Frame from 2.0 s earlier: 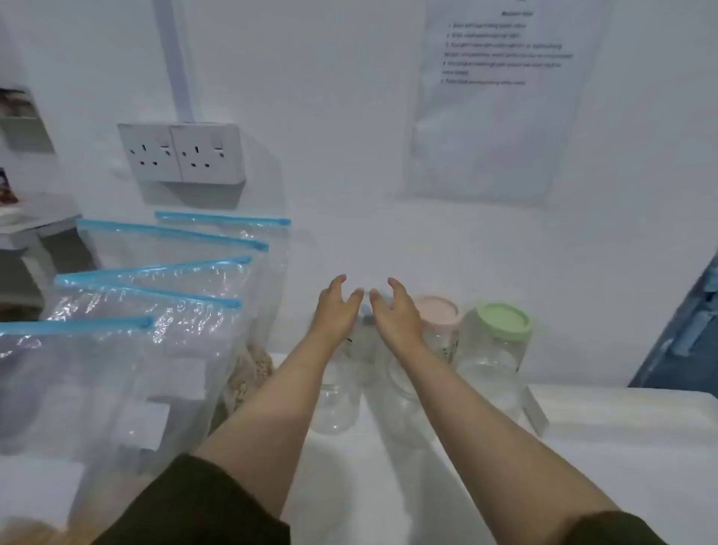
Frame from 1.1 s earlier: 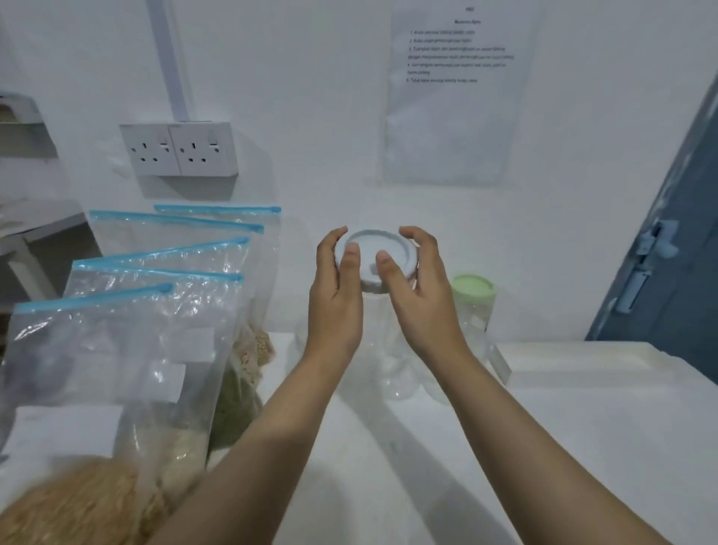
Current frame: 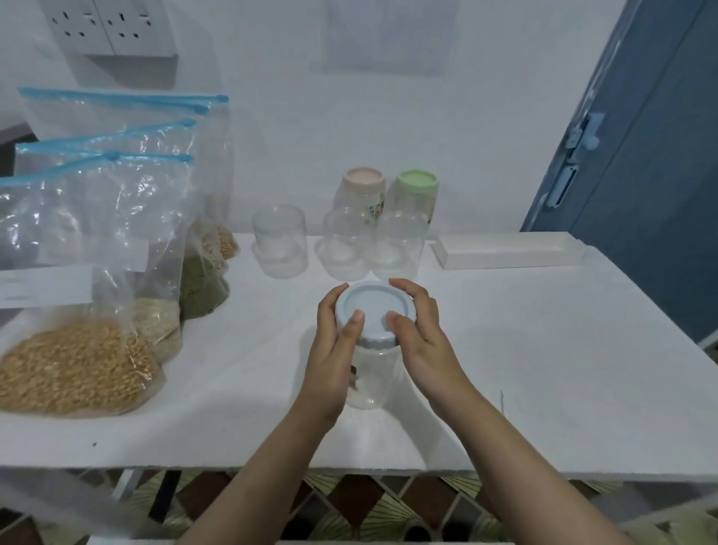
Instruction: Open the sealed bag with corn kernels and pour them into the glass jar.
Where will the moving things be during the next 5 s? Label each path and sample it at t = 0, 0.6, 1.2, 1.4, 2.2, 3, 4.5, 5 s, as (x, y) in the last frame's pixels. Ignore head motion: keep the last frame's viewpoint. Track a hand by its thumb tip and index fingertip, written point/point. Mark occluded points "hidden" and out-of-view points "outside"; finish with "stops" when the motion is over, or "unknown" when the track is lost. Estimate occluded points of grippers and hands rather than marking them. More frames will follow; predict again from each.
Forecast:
clear glass jar with label: (374, 369) (377, 372) (377, 369) (374, 369) (373, 369) (380, 364) (429, 323) (429, 323)
light blue jar lid: (375, 310) (381, 312) (381, 309) (380, 310) (383, 310) (386, 304) (470, 349) (470, 349)
left hand: (361, 301)/(357, 283) (368, 311)/(358, 276) (362, 308)/(356, 276) (362, 309)/(355, 275) (376, 347)/(353, 289) (378, 341)/(351, 279) (359, 289)/(315, 257) (5, 262)/outside
right hand: (388, 313)/(387, 284) (406, 320)/(405, 287) (415, 311)/(411, 279) (391, 327)/(397, 284) (386, 331)/(403, 288) (389, 328)/(400, 281) (474, 344)/(492, 299) (140, 267)/(162, 229)

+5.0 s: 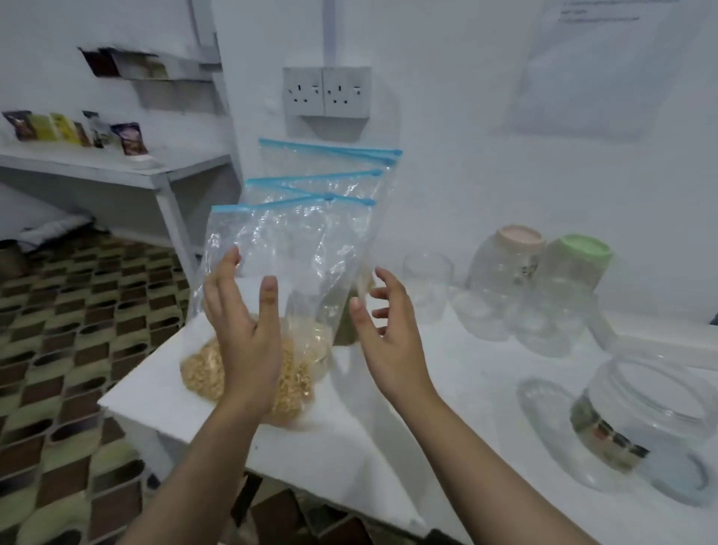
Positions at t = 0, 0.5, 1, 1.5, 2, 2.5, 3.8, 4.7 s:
zip bag of corn kernels: (269, 309) (256, 301) (273, 300) (460, 346) (458, 362) (475, 378) (508, 380) (522, 387)
left hand: (265, 277)/(236, 248) (233, 275)/(196, 248) (240, 279)/(189, 245) (423, 334)/(358, 279) (433, 357)/(378, 313) (590, 269)/(597, 239) (411, 225)/(424, 220) (456, 366)/(453, 320)
right hand: (353, 298)/(370, 266) (289, 285)/(318, 242) (316, 290)/(351, 240) (530, 339)/(586, 281) (575, 283)/(584, 251) (632, 284)/(659, 254) (660, 295)/(654, 268) (526, 290)/(532, 224)

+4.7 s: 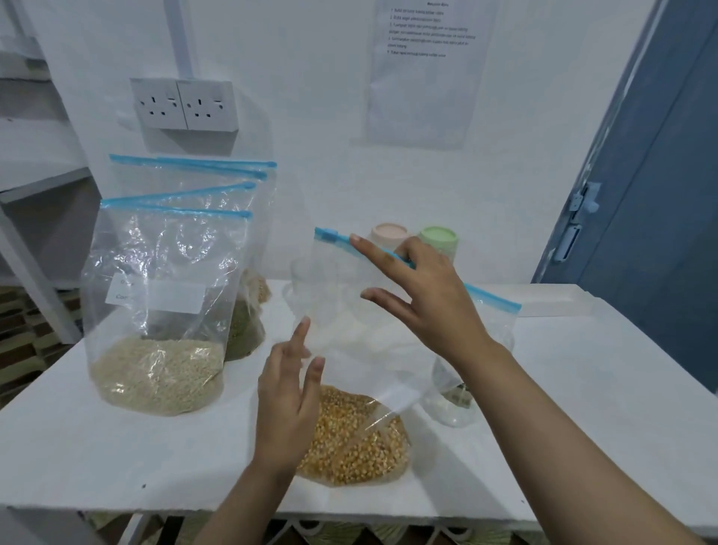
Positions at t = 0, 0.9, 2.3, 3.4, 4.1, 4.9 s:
zip bag of corn kernels: (376, 360) (299, 350) (302, 366) (344, 301) (380, 229) (412, 210)
left hand: (324, 355)/(315, 315) (227, 343)/(196, 301) (208, 331)/(170, 307) (250, 233)/(210, 209) (297, 129)/(251, 98) (334, 82)/(294, 42)
right hand: (365, 281)/(362, 227) (320, 290)/(343, 230) (359, 300)/(395, 247) (406, 253)/(464, 197) (470, 181)/(535, 130) (491, 191)/(566, 147)

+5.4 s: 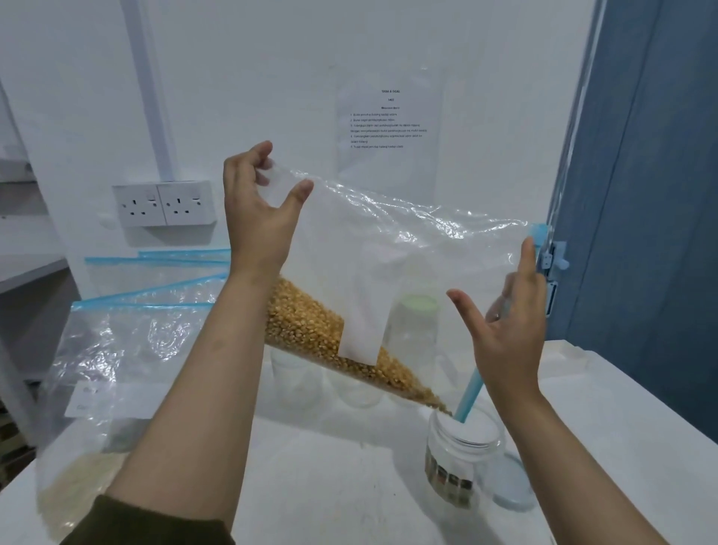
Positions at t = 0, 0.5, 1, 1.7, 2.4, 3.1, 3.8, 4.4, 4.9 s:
zip bag of corn kernels: (387, 298) (388, 295) (392, 295) (393, 296) (397, 298) (399, 300) (401, 303) stops
left hand: (308, 180)/(271, 147) (315, 173)/(278, 138) (326, 168)/(293, 131) (333, 169)/(302, 132) (339, 170)/(310, 131) (341, 170)/(312, 133) (348, 169)/(318, 131) (354, 169)/(326, 131) (354, 170)/(326, 132)
right hand: (457, 287)/(532, 240) (461, 288)/(536, 238) (466, 296)/(543, 248) (473, 304)/(546, 254) (474, 309)/(546, 258) (484, 308)/(557, 260) (489, 309)/(561, 263) (492, 310)/(564, 266) (496, 309)/(564, 266)

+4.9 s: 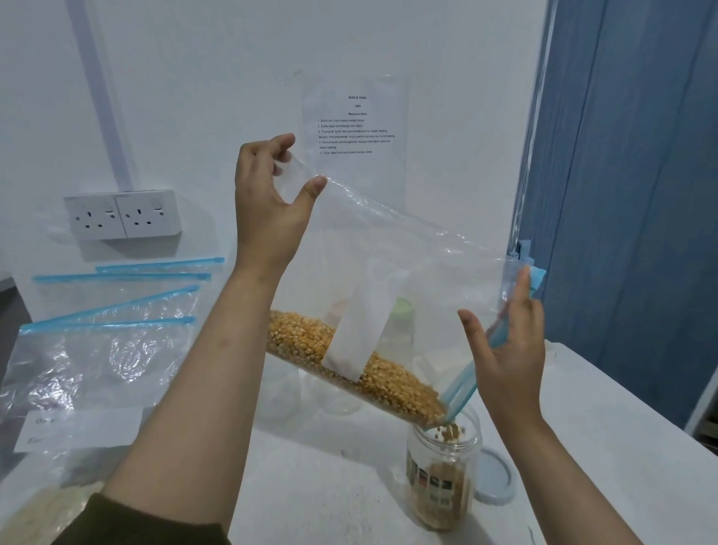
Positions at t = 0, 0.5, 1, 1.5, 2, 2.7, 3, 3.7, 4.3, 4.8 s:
left hand: (322, 177)/(291, 140) (323, 175)/(293, 138) (327, 174)/(296, 137) (330, 172)/(299, 132) (336, 171)/(307, 131) (339, 170)/(308, 129) (342, 166)/(312, 127) (349, 165)/(320, 125) (348, 166)/(318, 123) (360, 167)/(332, 125)
right hand: (466, 311)/(528, 266) (464, 307)/(524, 263) (466, 305)/(524, 263) (469, 306)/(527, 264) (474, 306)/(532, 265) (476, 306)/(537, 264) (477, 308)/(537, 267) (479, 306)/(540, 266) (477, 306)/(531, 268) (442, 297)/(455, 269)

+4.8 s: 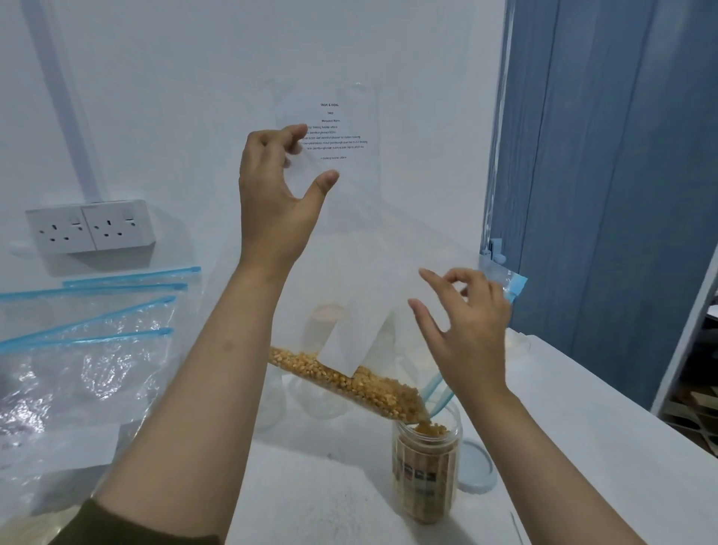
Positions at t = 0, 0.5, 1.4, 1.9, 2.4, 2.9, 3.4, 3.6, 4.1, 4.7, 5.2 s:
zip bag of corn kernels: (368, 306) (369, 310) (351, 311) (351, 304) (356, 295) (353, 302) (355, 304) (358, 300) (368, 296) (379, 293) (381, 294)
left hand: (333, 173)/(304, 132) (335, 176)/(304, 135) (289, 290)/(222, 236) (294, 271)/(234, 213) (303, 252)/(246, 195) (294, 274)/(220, 226) (290, 314)/(208, 288) (296, 299)/(214, 272) (308, 283)/(229, 253) (319, 272)/(242, 237) (332, 304)/(231, 281)
right hand: (418, 295)/(429, 268) (385, 261)/(392, 210) (388, 266)/(401, 212) (395, 259)/(414, 207) (407, 259)/(431, 205) (403, 268)/(428, 211) (401, 274)/(426, 217) (411, 267)/(436, 216) (421, 263)/(445, 216) (437, 265)/(468, 220) (444, 276)/(469, 237)

